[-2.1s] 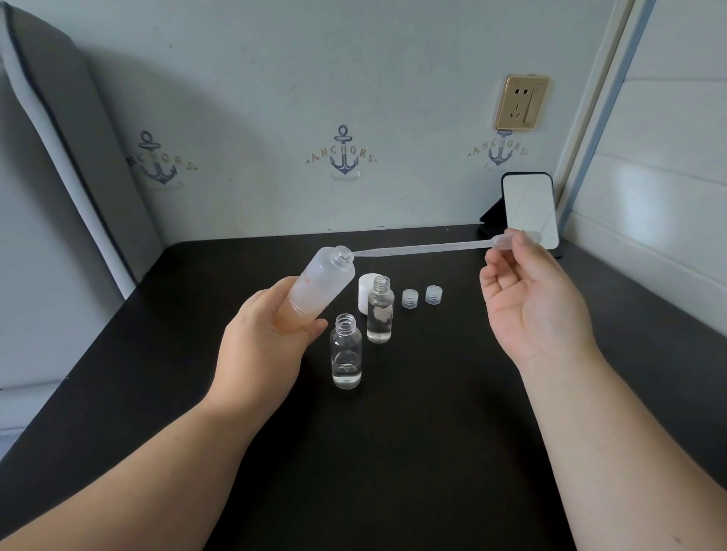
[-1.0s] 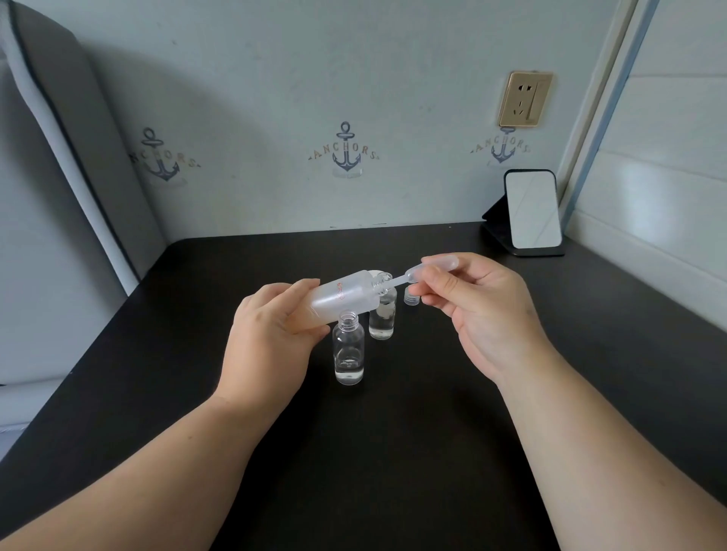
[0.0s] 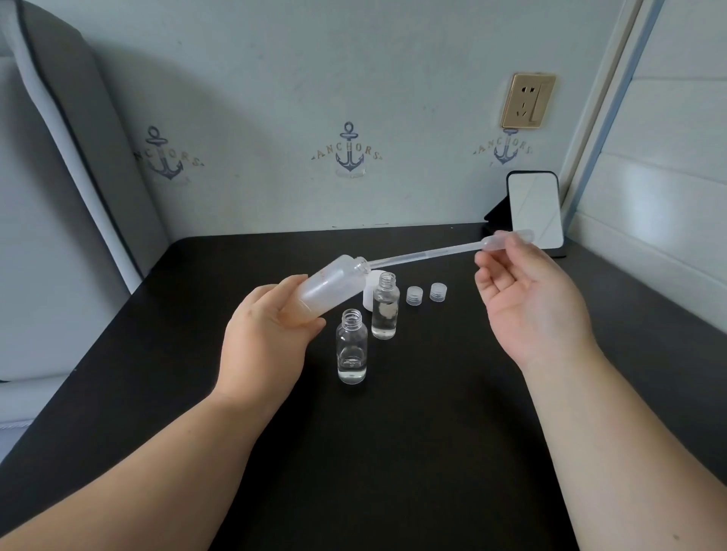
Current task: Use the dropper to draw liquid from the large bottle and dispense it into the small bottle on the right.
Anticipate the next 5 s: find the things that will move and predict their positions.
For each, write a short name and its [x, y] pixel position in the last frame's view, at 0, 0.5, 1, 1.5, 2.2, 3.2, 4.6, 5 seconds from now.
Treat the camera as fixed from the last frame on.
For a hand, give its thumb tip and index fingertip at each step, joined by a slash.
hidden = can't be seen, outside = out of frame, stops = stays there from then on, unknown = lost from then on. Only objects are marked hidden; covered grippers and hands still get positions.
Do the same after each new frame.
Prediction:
large frosted white-and-orange bottle: [321, 293] [294, 280] [292, 286] [292, 286] [292, 286] [292, 286] [315, 284] [330, 296]
translucent plastic dropper: [443, 251] [447, 262] [447, 273] [447, 272] [450, 272] [450, 270] [448, 240] [439, 257]
left hand: [315, 316]/[306, 274] [315, 301]/[298, 285] [279, 316]/[256, 260] [373, 371]/[355, 326] [361, 359]/[369, 312] [363, 366]/[358, 324] [320, 311]/[316, 285] [320, 321]/[320, 283]
right hand: [504, 240]/[495, 240] [515, 242]/[509, 245] [503, 242]/[499, 246] [506, 239]/[503, 243] [510, 237]/[513, 240] [510, 238]/[508, 237] [516, 233]/[513, 235] [491, 244]/[491, 241]

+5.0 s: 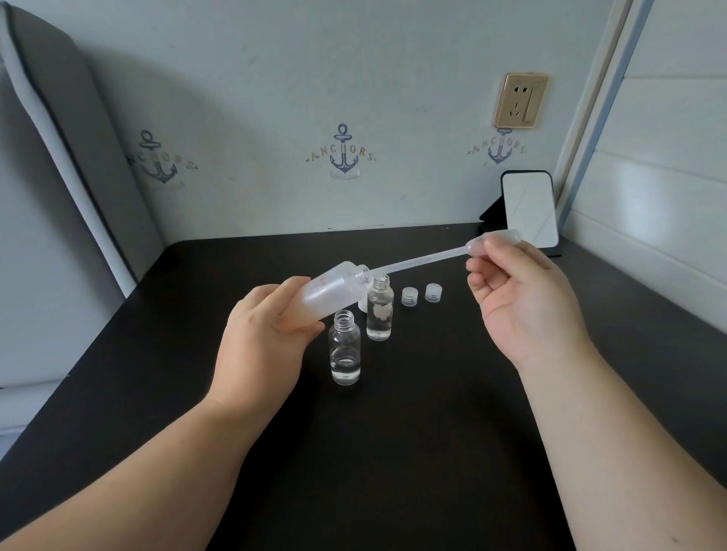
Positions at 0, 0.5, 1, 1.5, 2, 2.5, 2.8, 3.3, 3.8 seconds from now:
large frosted white-and-orange bottle: [324, 298] [334, 303] [329, 302] [316, 293] [288, 287] stops
translucent plastic dropper: [432, 258] [389, 285] [396, 275] [439, 249] [441, 261] [437, 272] stops
left hand: [315, 323]/[314, 285] [321, 325]/[314, 281] [319, 323]/[313, 279] [311, 317]/[304, 278] [312, 302]/[306, 287] [276, 303]/[254, 267] [342, 339]/[335, 309] [360, 361]/[351, 321] [357, 358]/[350, 313]
right hand: [484, 244]/[483, 242] [421, 274]/[415, 270] [445, 259]/[433, 259] [508, 235]/[494, 236] [506, 236]/[502, 241] [494, 238]/[489, 245] [496, 238]/[489, 246] [499, 237]/[495, 245] [498, 237]/[499, 239]

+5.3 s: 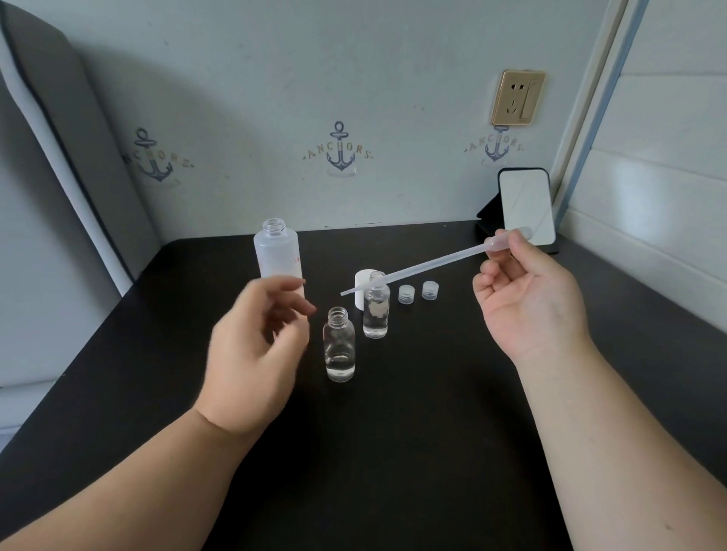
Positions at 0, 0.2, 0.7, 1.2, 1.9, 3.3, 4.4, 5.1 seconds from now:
large frosted white-and-orange bottle: [279, 268] [279, 268] [291, 280] [307, 287] [328, 302] [283, 280] [275, 285] [275, 285]
translucent plastic dropper: [437, 262] [435, 262] [433, 237] [439, 242] [390, 279] [438, 250] [433, 271] [439, 271]
left hand: [295, 328]/[303, 289] [280, 297]/[248, 262] [309, 309]/[296, 287] [307, 314]/[303, 283] [316, 325]/[313, 285] [302, 301]/[287, 290] [358, 357]/[344, 321] [358, 357]/[355, 319]
right hand: [501, 237]/[494, 240] [498, 238]/[493, 240] [503, 233]/[494, 236] [506, 231]/[500, 235] [424, 268]/[421, 260] [507, 236]/[498, 240] [494, 239]/[489, 244] [497, 235]/[496, 240]

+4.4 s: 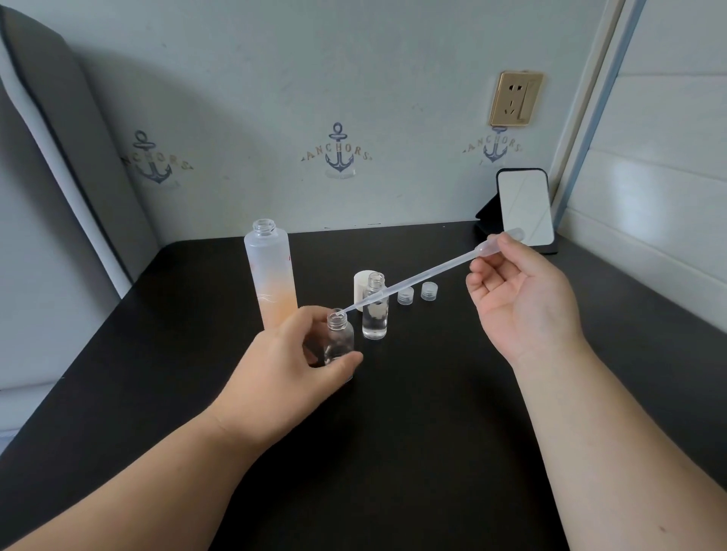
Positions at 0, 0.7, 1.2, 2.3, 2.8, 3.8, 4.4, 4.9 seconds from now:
large frosted white-and-orange bottle: [274, 287] [274, 287] [274, 287] [274, 287] [274, 287] [303, 283] [322, 300] [327, 301]
translucent plastic dropper: [432, 272] [437, 272] [436, 271] [435, 265] [433, 268] [435, 243] [394, 271] [387, 278]
left hand: [357, 358]/[343, 322] [357, 358]/[354, 320] [356, 358]/[353, 326] [362, 365]/[346, 326] [274, 290]/[235, 261] [305, 310]/[301, 280] [314, 322]/[303, 277] [317, 323]/[308, 279]
right hand: [492, 239]/[487, 244] [495, 236]/[494, 241] [489, 239]/[492, 241] [496, 239]/[493, 246] [495, 242]/[487, 247] [497, 237]/[491, 240] [441, 259]/[438, 258] [428, 265]/[414, 267]

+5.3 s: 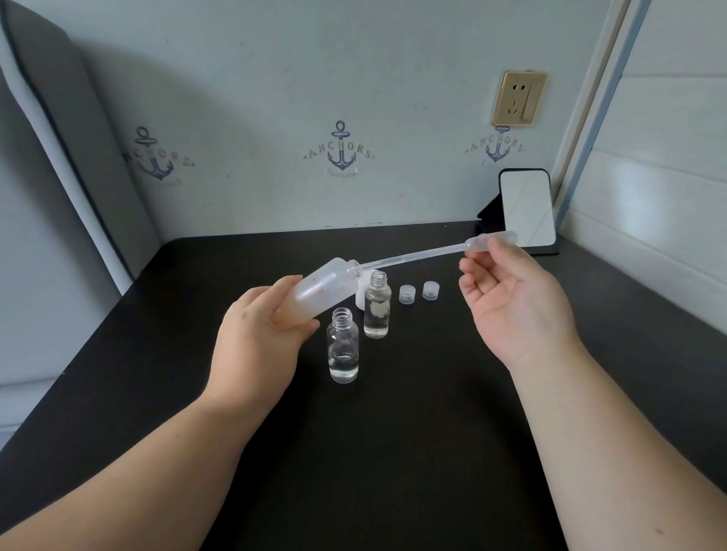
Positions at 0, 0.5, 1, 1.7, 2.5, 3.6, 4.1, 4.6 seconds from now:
large frosted white-and-orange bottle: [317, 293] [288, 279] [279, 285] stops
translucent plastic dropper: [426, 253] [437, 249] [435, 270] [438, 272] [440, 270] stops
left hand: [308, 318]/[304, 278] [305, 301]/[283, 278] [295, 304]/[259, 264] [364, 369]/[347, 317] [356, 362]/[355, 318] [356, 362]/[356, 321] [364, 368]/[349, 317] [272, 292]/[243, 267]
right hand: [484, 242]/[477, 245] [502, 241]/[492, 246] [496, 244]/[490, 250] [495, 240]/[492, 253] [494, 241]/[496, 247] [492, 243]/[499, 240] [500, 240]/[501, 249] [504, 239]/[498, 249]

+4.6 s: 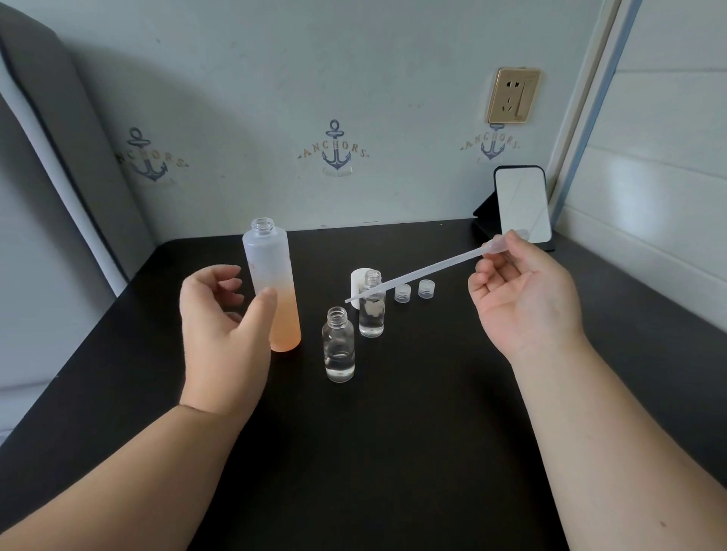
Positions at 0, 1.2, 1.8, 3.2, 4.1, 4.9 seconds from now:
large frosted white-and-orange bottle: [274, 284] [305, 287] [319, 298] [283, 280] [270, 279] [270, 279]
translucent plastic dropper: [437, 267] [435, 241] [399, 268] [432, 248] [433, 270] [435, 271]
left hand: [265, 292]/[235, 268] [304, 314]/[298, 279] [311, 323]/[302, 279] [297, 303]/[278, 276] [287, 307]/[283, 289] [355, 357]/[355, 316]
right hand: [497, 237]/[492, 246] [497, 231]/[490, 235] [442, 255]/[442, 256] [498, 237]/[490, 241] [487, 240]/[484, 247] [489, 236]/[487, 241]

